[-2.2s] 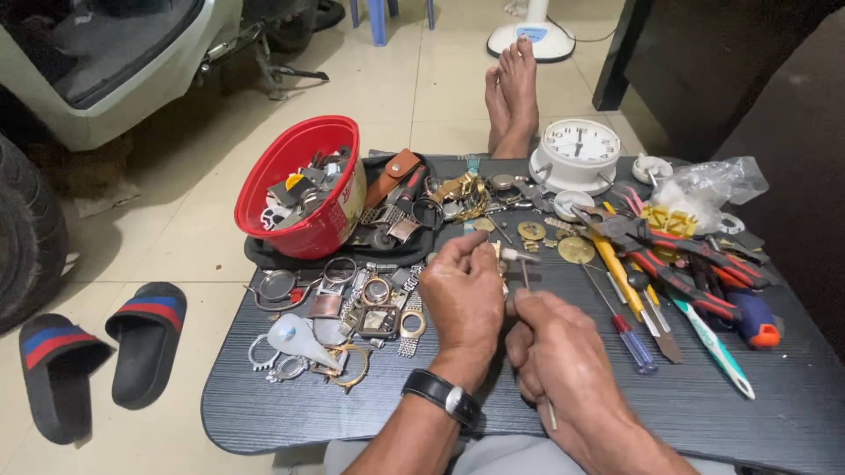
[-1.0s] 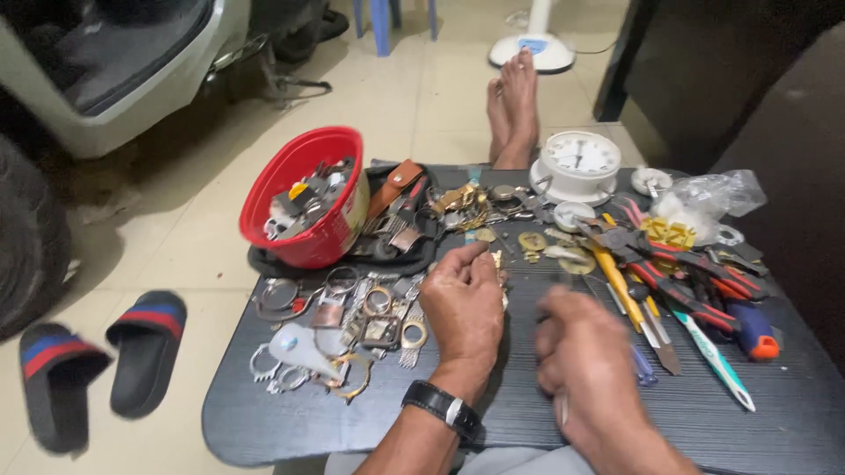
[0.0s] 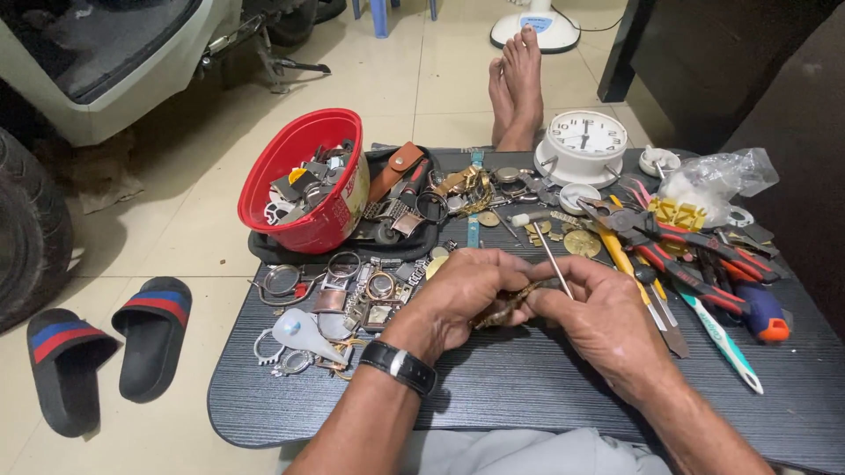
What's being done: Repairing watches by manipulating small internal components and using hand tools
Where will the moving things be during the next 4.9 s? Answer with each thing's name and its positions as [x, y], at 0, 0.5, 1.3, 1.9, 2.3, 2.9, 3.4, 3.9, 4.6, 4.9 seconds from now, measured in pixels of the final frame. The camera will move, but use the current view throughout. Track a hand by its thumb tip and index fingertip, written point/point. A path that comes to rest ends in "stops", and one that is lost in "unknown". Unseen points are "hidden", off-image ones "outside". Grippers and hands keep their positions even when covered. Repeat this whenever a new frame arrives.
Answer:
small metal watchmaker's hammer: [549, 253] [553, 249] [569, 251] [574, 287] [578, 280] [573, 283] [579, 280] [587, 275] hidden hidden
gold metal-band wristwatch: [508, 307] [521, 287] [531, 287] [533, 289] [533, 289] [533, 288] [532, 288] [523, 284] [527, 287] [532, 274]
left hand: [521, 286]/[531, 282] [538, 318]/[538, 292] [528, 295]/[529, 293] [533, 293]/[530, 290] [532, 292]/[531, 287] [533, 293]/[531, 288] [532, 295]/[529, 291] [522, 261]/[527, 257] [517, 266]/[527, 269] [521, 267]/[527, 272]
right hand: [537, 305]/[527, 284] [543, 293]/[539, 287] [585, 277]/[559, 286] [601, 335]/[601, 330] [604, 333]/[605, 321] [598, 331]/[596, 327] [602, 326]/[603, 318] [608, 320]/[619, 304] [559, 265]/[547, 258] [548, 269]/[539, 269]

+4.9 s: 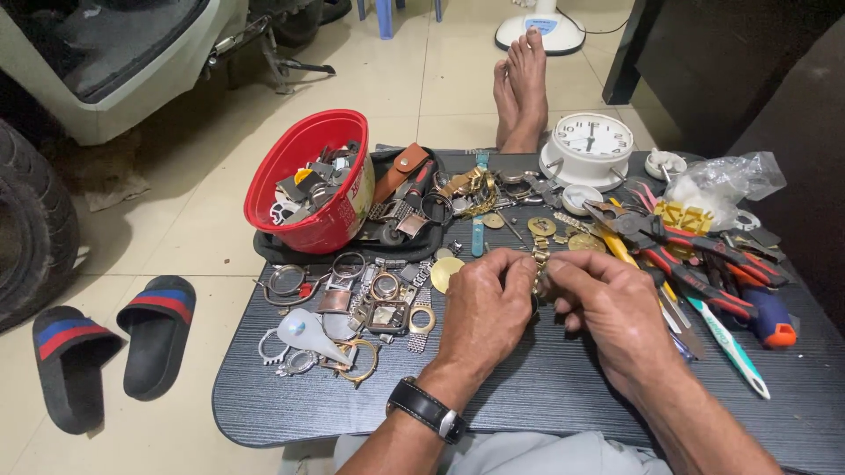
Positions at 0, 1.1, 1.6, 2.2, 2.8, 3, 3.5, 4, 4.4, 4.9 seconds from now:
left hand: [528, 267]/[533, 272] [533, 277]/[533, 283] [534, 284]/[534, 288] [534, 286]/[536, 283] [536, 285]/[530, 287] [534, 286]/[526, 284] [533, 290]/[523, 285] [532, 288]/[521, 286] [533, 288]/[526, 286] [533, 274]/[532, 283]
right hand: [555, 269]/[545, 269] [610, 272]/[622, 269] [651, 307]/[667, 329] [579, 311]/[573, 316] [579, 313]/[575, 320] [577, 314]/[573, 318] [575, 318]/[569, 322] [572, 316]/[569, 319] [569, 315]/[568, 320] [582, 308]/[573, 311]

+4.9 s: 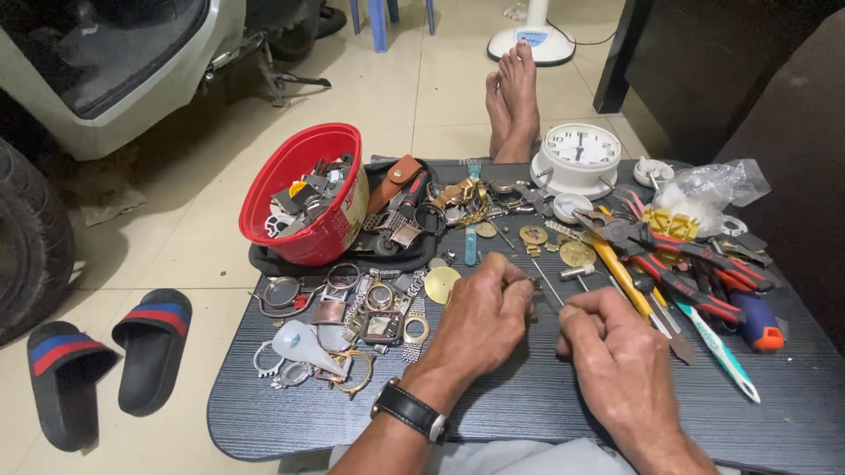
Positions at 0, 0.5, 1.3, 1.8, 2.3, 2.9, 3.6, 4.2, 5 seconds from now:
thin metal needle file: [549, 286] [556, 284] [563, 273] [564, 271] [569, 273] [574, 280] [616, 275] hidden hidden
left hand: [523, 286]/[523, 294] [521, 287]/[522, 297] [531, 280]/[536, 295] [529, 283]/[539, 293] [532, 282]/[539, 295] [532, 286]/[540, 294] [529, 279]/[536, 291] [516, 274]/[526, 283] [514, 266]/[526, 275]
right hand: [572, 318]/[563, 321] [575, 319]/[568, 294] [551, 299]/[542, 303] [554, 300]/[544, 305] [552, 301]/[544, 305] [553, 300]/[547, 299] [622, 299]/[625, 271] [596, 315]/[614, 325] [604, 311]/[619, 341]

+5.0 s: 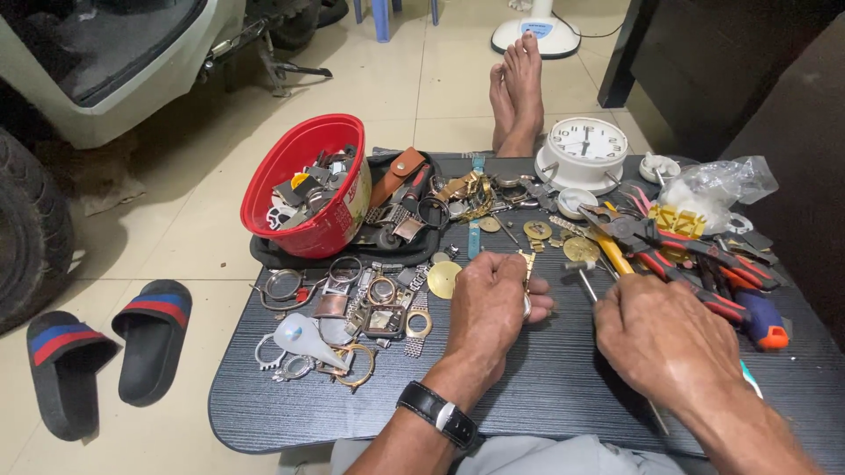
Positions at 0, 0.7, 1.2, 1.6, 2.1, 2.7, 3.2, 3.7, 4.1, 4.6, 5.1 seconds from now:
small metal watchmaker's hammer: [586, 282] [581, 253] [567, 255] [585, 241] [586, 244] [588, 259] [563, 266] [608, 243] [608, 255] [603, 255] [575, 276]
gold metal-band wristwatch: [527, 284] [527, 285] [526, 284] [513, 286] [517, 288] [535, 285] [531, 284] [534, 283] [537, 264] [537, 279] [537, 281]
left hand: [520, 259]/[531, 268] [523, 250]/[538, 257] [523, 254]/[537, 260] [512, 253]/[521, 261] [514, 252]/[527, 258] [529, 250]/[536, 255] [522, 253]/[540, 256] [525, 252]/[542, 253] [558, 275]/[540, 255] [532, 271]/[539, 256] [536, 270]/[545, 250]
right hand: [610, 305]/[625, 336] [596, 292]/[595, 281] [581, 290]/[579, 282] [596, 279]/[595, 264] [601, 282]/[597, 272] [594, 295]/[591, 292] [576, 303]/[577, 302] [615, 277]/[606, 279] [616, 289]/[612, 292] [615, 291]/[618, 291] [594, 312]/[594, 307]

